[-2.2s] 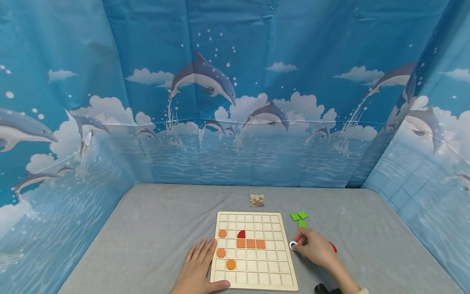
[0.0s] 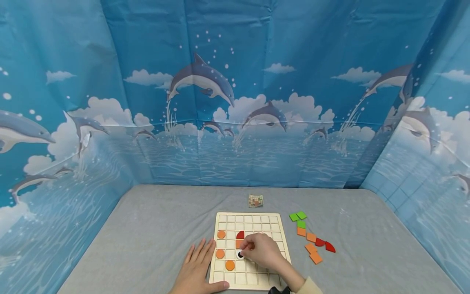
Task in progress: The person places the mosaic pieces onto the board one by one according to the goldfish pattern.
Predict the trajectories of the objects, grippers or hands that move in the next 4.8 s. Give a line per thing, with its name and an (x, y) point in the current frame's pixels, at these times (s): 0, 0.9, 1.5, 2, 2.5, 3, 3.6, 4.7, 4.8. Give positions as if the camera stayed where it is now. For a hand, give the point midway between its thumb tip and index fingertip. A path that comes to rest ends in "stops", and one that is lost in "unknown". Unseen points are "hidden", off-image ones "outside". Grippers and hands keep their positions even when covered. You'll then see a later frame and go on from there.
right hand: (248, 254) (248, 253) (253, 251) (276, 251) (306, 254) (316, 257) (321, 258) (318, 263) (318, 262)

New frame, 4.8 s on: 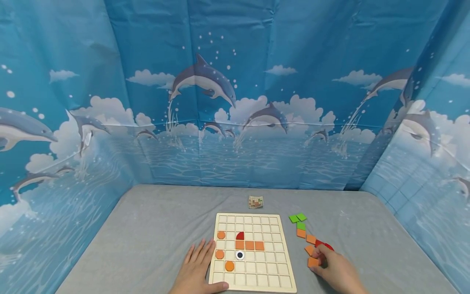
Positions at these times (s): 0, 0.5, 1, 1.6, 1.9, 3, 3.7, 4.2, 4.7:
orange square tile: (314, 262) (298, 259) (269, 257) (253, 255) stops
right hand: (318, 264) (305, 260) (277, 257) (261, 255) (259, 255) (257, 254) (266, 253) (293, 245) (310, 246)

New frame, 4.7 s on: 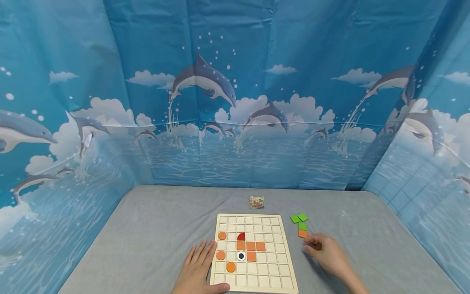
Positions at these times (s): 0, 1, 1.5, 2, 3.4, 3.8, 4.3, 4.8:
orange square tile: hidden (310, 254) (311, 257) (310, 257) (292, 255) (281, 255) (270, 256) (263, 256)
right hand: (311, 246) (312, 253) (315, 257) (316, 258) (299, 254) (288, 253) (277, 253) (271, 254)

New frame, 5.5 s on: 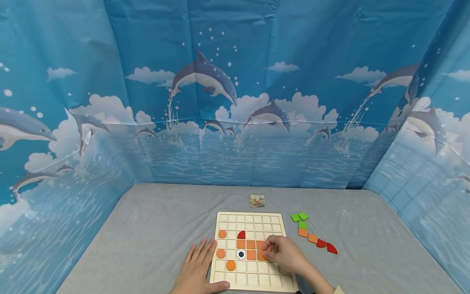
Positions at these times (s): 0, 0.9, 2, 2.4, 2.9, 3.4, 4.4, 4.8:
red quarter-circle tile: (321, 243) (321, 243) (321, 243) (321, 243) (322, 244) (319, 247) (313, 253) (301, 256)
right hand: (270, 254) (269, 253) (312, 241) (324, 243) (325, 245) (323, 249) (319, 256) (309, 258)

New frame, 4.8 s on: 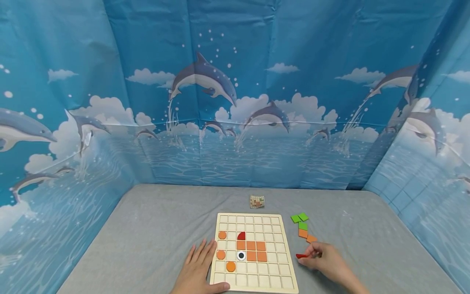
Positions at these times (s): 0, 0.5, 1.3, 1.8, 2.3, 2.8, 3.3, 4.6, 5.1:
red quarter-circle tile: (301, 256) (281, 257) (250, 267) (243, 267) stops
right hand: (309, 259) (289, 258) (259, 265) (251, 266) (250, 266) (251, 270) (252, 270) (274, 257) (298, 244)

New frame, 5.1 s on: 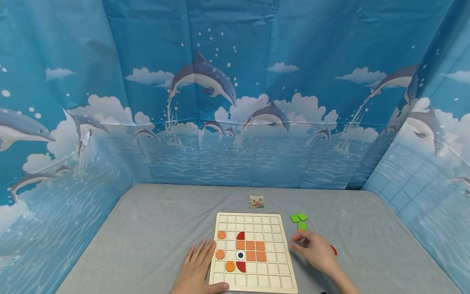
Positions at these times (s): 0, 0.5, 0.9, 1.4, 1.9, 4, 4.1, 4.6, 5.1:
orange square tile: (311, 240) (311, 240) (312, 239) (310, 243) (309, 247) (251, 266) stops
right hand: (297, 244) (312, 239) (317, 241) (317, 245) (315, 248) (259, 265) (260, 265) (260, 266) (275, 250)

